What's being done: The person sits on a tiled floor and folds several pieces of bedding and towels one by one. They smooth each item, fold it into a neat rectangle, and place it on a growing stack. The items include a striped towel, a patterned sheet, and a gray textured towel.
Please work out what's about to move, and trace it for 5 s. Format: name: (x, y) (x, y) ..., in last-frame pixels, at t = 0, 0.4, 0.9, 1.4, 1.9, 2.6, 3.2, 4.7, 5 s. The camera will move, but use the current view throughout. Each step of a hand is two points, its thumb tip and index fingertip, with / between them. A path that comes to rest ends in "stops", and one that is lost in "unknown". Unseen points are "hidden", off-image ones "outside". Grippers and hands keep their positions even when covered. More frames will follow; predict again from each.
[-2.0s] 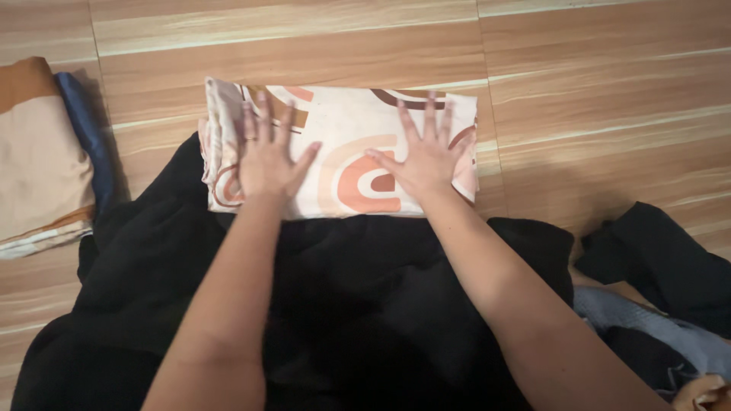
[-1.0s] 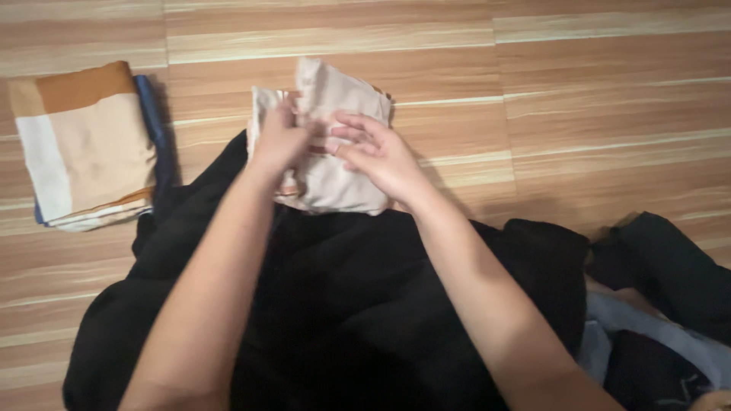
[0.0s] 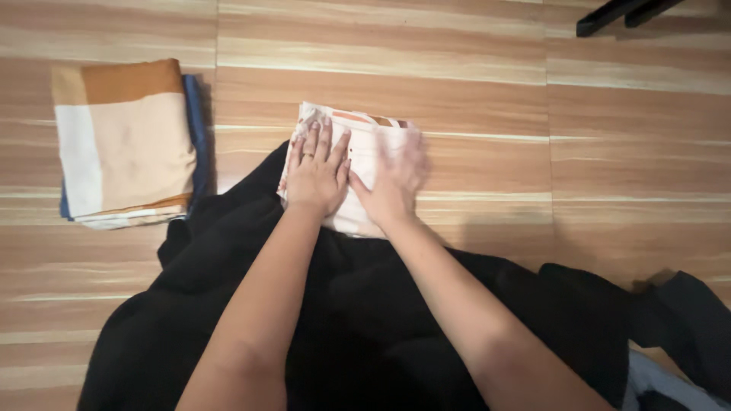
white rainbow-print pillowcase: (352, 169) (358, 172) (218, 131) (162, 146) (153, 171) stops
left hand: (348, 161)/(348, 129) (346, 164)/(316, 128) (182, 154)/(208, 134) (178, 179)/(179, 176) (120, 190)/(42, 190) (189, 172)/(142, 142) (391, 169)/(363, 118) outside outside
right hand: (355, 175)/(387, 134) (372, 162)/(374, 144) (261, 84)/(230, 88) (225, 151)/(236, 155) (212, 189)/(218, 126) (243, 209)/(247, 151) (431, 210)/(462, 160) outside outside

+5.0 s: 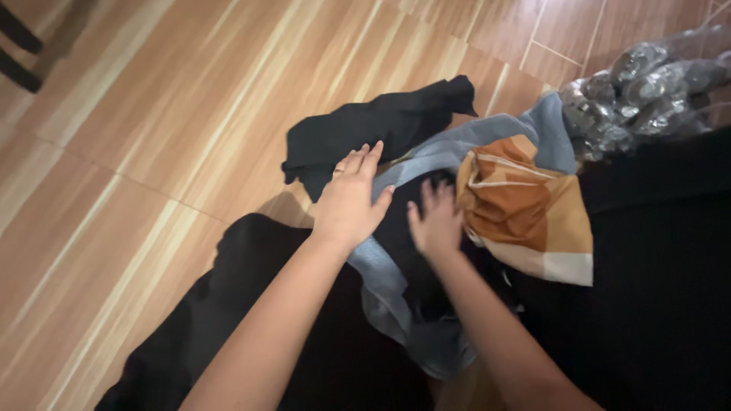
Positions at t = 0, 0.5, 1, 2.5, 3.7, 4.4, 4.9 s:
black shorts with light stitching: (413, 234) (418, 239) hidden outside outside outside outside
left hand: (389, 190)/(377, 142) (399, 193)/(396, 153) (318, 171)/(307, 144) outside outside outside outside
right hand: (411, 203)/(431, 175) (421, 175)/(438, 154) (315, 105)/(320, 95) outside/(124, 346) outside outside outside

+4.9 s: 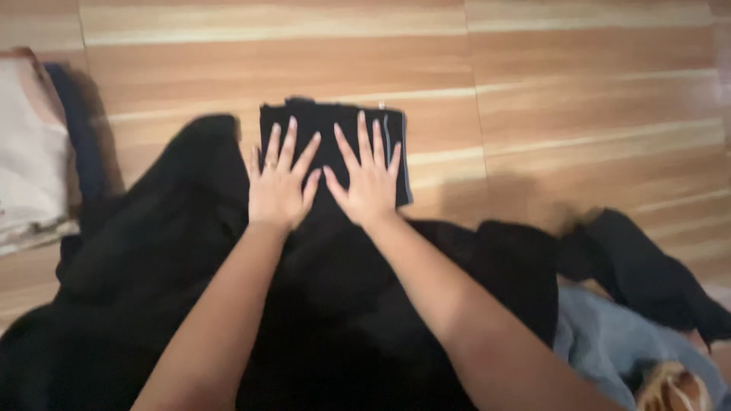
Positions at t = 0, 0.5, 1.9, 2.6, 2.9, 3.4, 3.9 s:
black shorts with light stitching: (331, 158) (336, 165) outside hidden hidden hidden hidden
orange checked pillowcase: (674, 390) (674, 390) (674, 390) (674, 390) (674, 390) outside (620, 342)
left hand: (321, 177)/(319, 139) (318, 169)/(300, 156) (76, 197)/(14, 168) (435, 145)/(437, 93) (617, 265)/(662, 224) (648, 403)/(684, 364) (669, 340)/(661, 344)
right hand: (328, 178)/(339, 133) (329, 177)/(347, 131) (380, 202)/(388, 169) (528, 208)/(569, 177) (644, 322)/(706, 316) (672, 400)/(676, 395) (716, 391)/outside

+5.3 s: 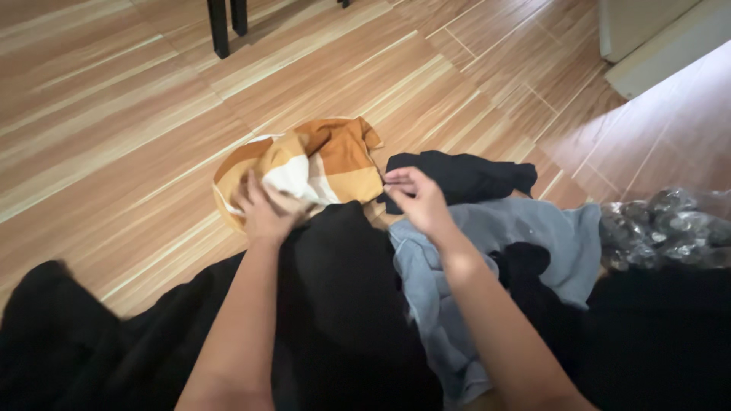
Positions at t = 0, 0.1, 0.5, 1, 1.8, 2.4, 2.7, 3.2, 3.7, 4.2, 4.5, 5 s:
orange checked pillowcase: (306, 169) (304, 176) (246, 186) (211, 195) (40, 131) (110, 232) (109, 222) (115, 222) (112, 220) (44, 243) (61, 263) (109, 246)
left hand: (305, 211)/(258, 180) (299, 216)/(275, 198) (180, 219)/(162, 190) (265, 230)/(231, 196) outside (85, 339)/(74, 326) (119, 332)/(86, 315) (242, 258)/(236, 252) (238, 247)/(236, 242) outside outside outside
right hand: (390, 190)/(391, 179) (377, 191)/(382, 180) (319, 202)/(333, 194) (251, 201)/(259, 201) (198, 24)/(171, 0) (232, 234)/(220, 227) (255, 248)/(253, 244) (261, 197)/(261, 195) (251, 190)/(254, 192) (219, 220)/(236, 225) (261, 164)/(251, 156) (324, 165)/(319, 162)

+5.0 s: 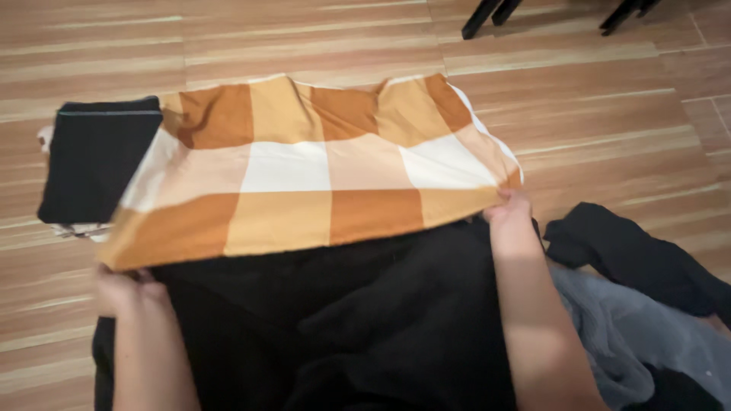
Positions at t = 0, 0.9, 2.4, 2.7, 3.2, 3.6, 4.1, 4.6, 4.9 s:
orange checked pillowcase: (314, 169) (325, 158) (351, 33) (356, 155) (364, 168) (348, 153) (346, 157) (341, 154) (302, 129)
left hand: (92, 254)/(106, 240) (346, 175)/(333, 164) outside (256, 205)/(259, 203) (258, 123)/(269, 138) (348, 132)/(328, 101) (327, 169)/(313, 134) (348, 132)/(339, 137) (290, 130)/(284, 125)
right hand: (500, 183)/(493, 177) (341, 207)/(340, 191) (573, 26)/(588, 6) (488, 217)/(483, 209) (453, 152)/(462, 149) (382, 148)/(394, 116) (386, 160)/(425, 138) (384, 165)/(398, 145) (295, 158)/(296, 141)

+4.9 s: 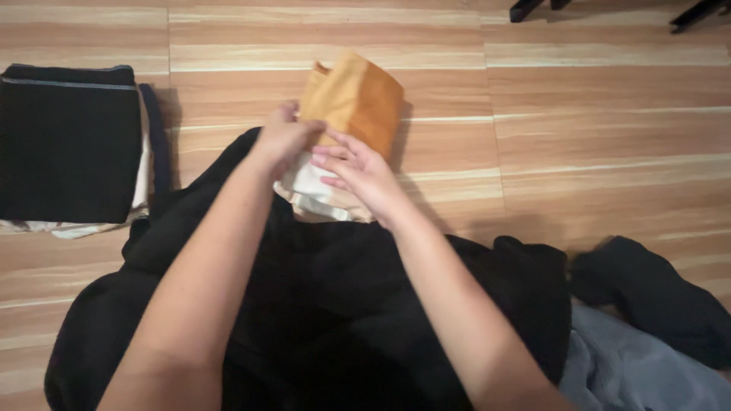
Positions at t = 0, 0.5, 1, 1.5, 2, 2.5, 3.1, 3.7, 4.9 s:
orange checked pillowcase: (345, 131) (323, 136) (330, 146) (320, 156) (97, 128) (46, 150) (40, 182) hidden hidden
left hand: (327, 125)/(319, 115) (313, 111)/(289, 76) (325, 149)/(312, 109) (309, 150)/(302, 138) (69, 119)/(73, 87) (134, 143)/(53, 92) (273, 136)/(223, 80) (719, 350)/outside outside
right hand: (333, 164)/(334, 141) (342, 142)/(351, 109) (327, 167)/(349, 129) (354, 160)/(348, 153) (204, 171)/(231, 105) (191, 201)/(213, 167) (454, 209)/(459, 179) outside outside

